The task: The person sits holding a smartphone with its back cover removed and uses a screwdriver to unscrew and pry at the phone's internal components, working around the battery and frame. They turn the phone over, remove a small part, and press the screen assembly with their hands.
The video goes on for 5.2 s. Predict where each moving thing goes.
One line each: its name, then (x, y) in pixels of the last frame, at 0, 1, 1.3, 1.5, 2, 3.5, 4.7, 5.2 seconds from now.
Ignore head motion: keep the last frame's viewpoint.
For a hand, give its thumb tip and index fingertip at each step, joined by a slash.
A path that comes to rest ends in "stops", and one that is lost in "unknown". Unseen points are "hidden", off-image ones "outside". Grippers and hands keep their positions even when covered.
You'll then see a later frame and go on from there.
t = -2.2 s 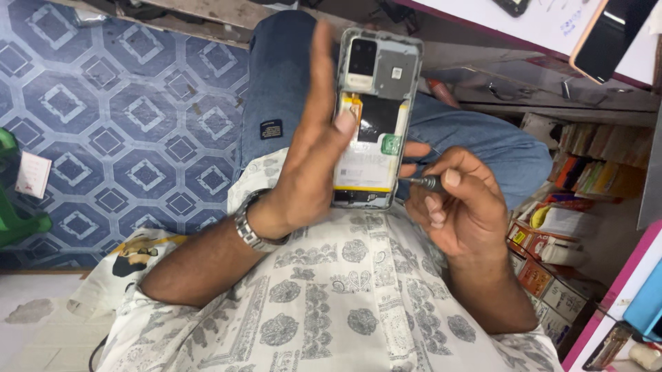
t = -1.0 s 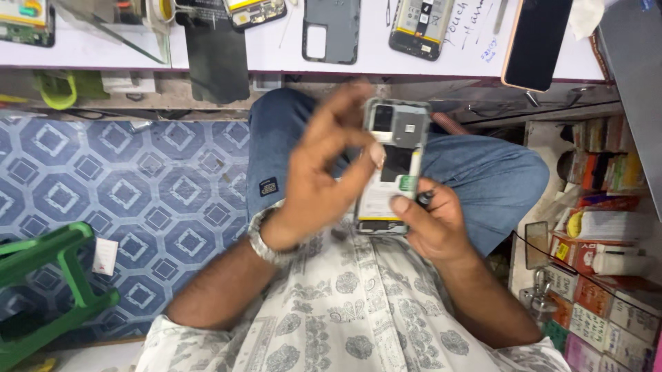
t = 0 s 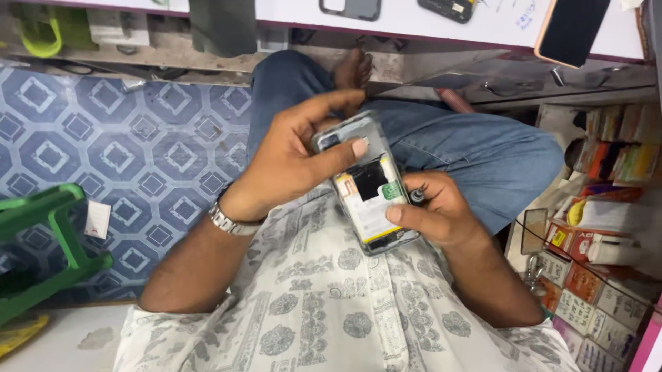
opened smartphone with exposed battery: (367, 184) (334, 194) (341, 204) (339, 205) (340, 202) (346, 203) (351, 216) (346, 173)
gray precision screwdriver: (417, 195) (427, 195) (402, 203) (392, 197) (391, 193) (415, 173) (414, 157) (415, 150)
left hand: (354, 141)/(358, 94) (332, 182)/(340, 112) (343, 189)/(352, 124) (345, 191)/(354, 127) (353, 192)/(359, 130) (352, 187)/(367, 127) (357, 194)/(366, 128) (367, 164)/(377, 155)
right hand: (398, 207)/(385, 196) (419, 196)/(433, 180) (390, 203)/(413, 193) (378, 197)/(399, 187) (388, 184)/(401, 185) (394, 181)/(410, 156) (428, 144)/(415, 150) (430, 136)/(420, 140)

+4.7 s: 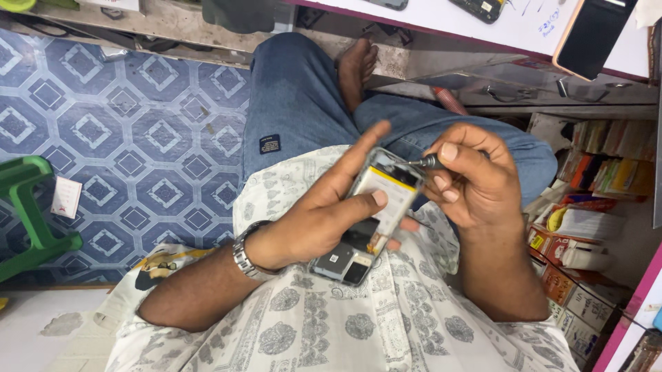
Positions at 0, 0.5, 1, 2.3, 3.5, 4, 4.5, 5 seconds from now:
opened smartphone with exposed battery: (370, 218) (371, 174) (383, 132) (353, 172) (360, 208) (363, 207) (365, 205) (370, 210)
gray precision screwdriver: (437, 161) (438, 154) (421, 153) (431, 189) (432, 200) (440, 199) (437, 192) (437, 190)
left hand: (381, 196)/(390, 128) (396, 166)/(405, 158) (405, 97)/(411, 98) (346, 153)/(357, 90) (370, 200)/(385, 138) (373, 199)/(387, 138) (376, 197)/(390, 137) (373, 196)/(396, 137)
right hand: (452, 149)/(438, 155) (456, 142)/(444, 145) (403, 160)/(398, 149) (419, 209)/(422, 172) (420, 195)/(436, 187) (416, 207)/(450, 178) (415, 197)/(444, 176) (428, 217)/(439, 193)

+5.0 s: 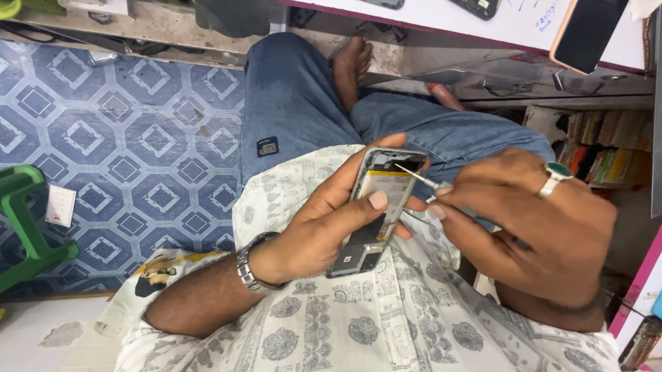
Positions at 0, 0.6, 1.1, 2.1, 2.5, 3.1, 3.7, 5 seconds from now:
opened smartphone with exposed battery: (376, 212) (381, 218) (378, 217) (379, 220) (380, 218) (384, 218) (374, 191) (441, 181)
gray precision screwdriver: (445, 190) (459, 195) (444, 168) (445, 172) (447, 178) (457, 189) (450, 195) (470, 199)
left hand: (380, 198)/(400, 137) (383, 201)/(408, 142) (381, 199)/(406, 143) (386, 202)/(406, 147) (385, 200)/(406, 146) (389, 198)/(413, 142) (393, 189)/(398, 176) outside
right hand: (437, 217)/(448, 193) (442, 197)/(460, 176) (459, 160)/(451, 169) (460, 160)/(448, 173) (460, 169)/(450, 175) (466, 191)/(469, 182) (456, 194)/(453, 182) (447, 206)/(439, 188)

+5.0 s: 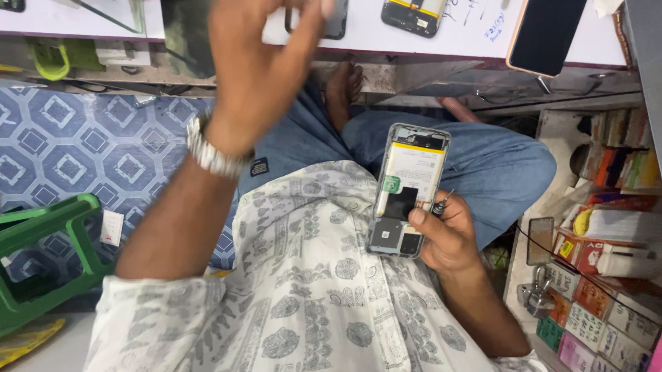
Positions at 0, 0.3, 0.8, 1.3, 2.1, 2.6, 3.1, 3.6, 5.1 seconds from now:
opened smartphone with exposed battery: (409, 191) (350, 199) (294, 222) (299, 225) (303, 216) (311, 217) (312, 218) stops
gray precision screwdriver: (439, 208) (388, 219) (395, 215) (372, 236) (363, 225) (371, 220) (387, 232) (372, 224) (387, 217)
left hand: (317, 15)/(302, 14) (344, 179)/(359, 124) (290, 208)/(313, 147) (301, 219)/(320, 166) (319, 223)/(323, 170) (324, 227)/(334, 171) (327, 225)/(336, 171) (328, 226)/(339, 171) (320, 216)/(279, 137)
right hand: (416, 215)/(407, 197) (365, 229)/(354, 219) (387, 227)/(400, 193) (362, 246)/(372, 216) (367, 229)/(386, 229) (361, 234)/(387, 211) (364, 252)/(388, 209) (375, 261)/(372, 227) (374, 216)/(392, 195)

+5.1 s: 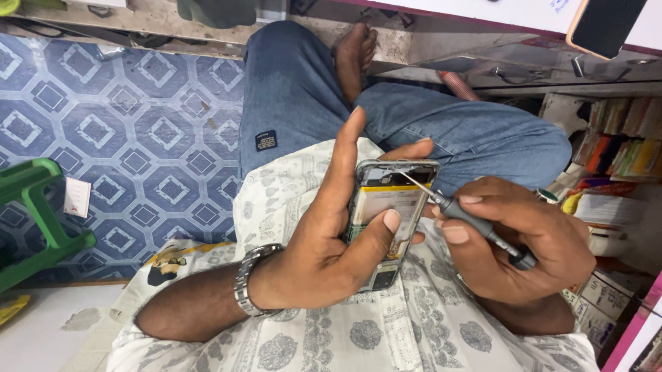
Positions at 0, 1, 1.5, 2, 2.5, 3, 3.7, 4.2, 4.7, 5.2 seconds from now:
opened smartphone with exposed battery: (389, 223) (387, 228) (381, 226) (379, 232) (371, 224) (372, 215) (373, 210) (373, 211) (377, 229) (381, 233)
gray precision screwdriver: (468, 220) (453, 225) (402, 224) (441, 229) (497, 179) (463, 228) (457, 226) (461, 223) (477, 222) (460, 190)
left hand: (388, 216)/(348, 120) (397, 223)/(367, 115) (384, 233)/(367, 114) (390, 224)/(364, 119) (373, 217)/(362, 120) (382, 213)/(390, 140) (384, 216)/(398, 152) (383, 216)/(399, 151) (386, 218)/(393, 138) (390, 222)/(397, 140)
right hand: (451, 218)/(474, 195) (415, 193)/(425, 177) (399, 192)/(403, 162) (419, 183)/(437, 177) (489, 189)/(502, 152) (438, 236)/(468, 210) (435, 227)/(459, 206) (430, 230)/(465, 201) (448, 223)/(476, 199) (455, 196)/(464, 181)

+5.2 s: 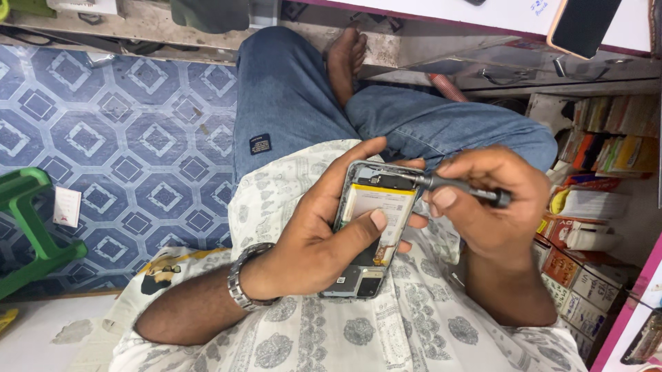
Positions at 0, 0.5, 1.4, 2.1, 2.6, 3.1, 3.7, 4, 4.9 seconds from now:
opened smartphone with exposed battery: (371, 227) (373, 227) (364, 222) (348, 179) (425, 169) (419, 188) (339, 187) (343, 216) (344, 214)
gray precision screwdriver: (447, 185) (444, 179) (445, 186) (438, 181) (457, 188) (452, 204) (420, 199) (430, 208) (427, 213)
left hand: (380, 217)/(385, 138) (383, 215)/(384, 138) (387, 216)/(399, 159) (364, 156)/(372, 150) outside outside (333, 173)/(346, 97) (348, 210)/(366, 135) (353, 217)/(369, 146)
right hand: (442, 191)/(451, 176) (454, 179)/(449, 170) (461, 185)/(449, 178) (413, 199)/(405, 182) (428, 190)/(418, 173) (425, 207)/(413, 191) (414, 220)/(412, 183) (424, 215)/(446, 202) (421, 207)/(434, 196)

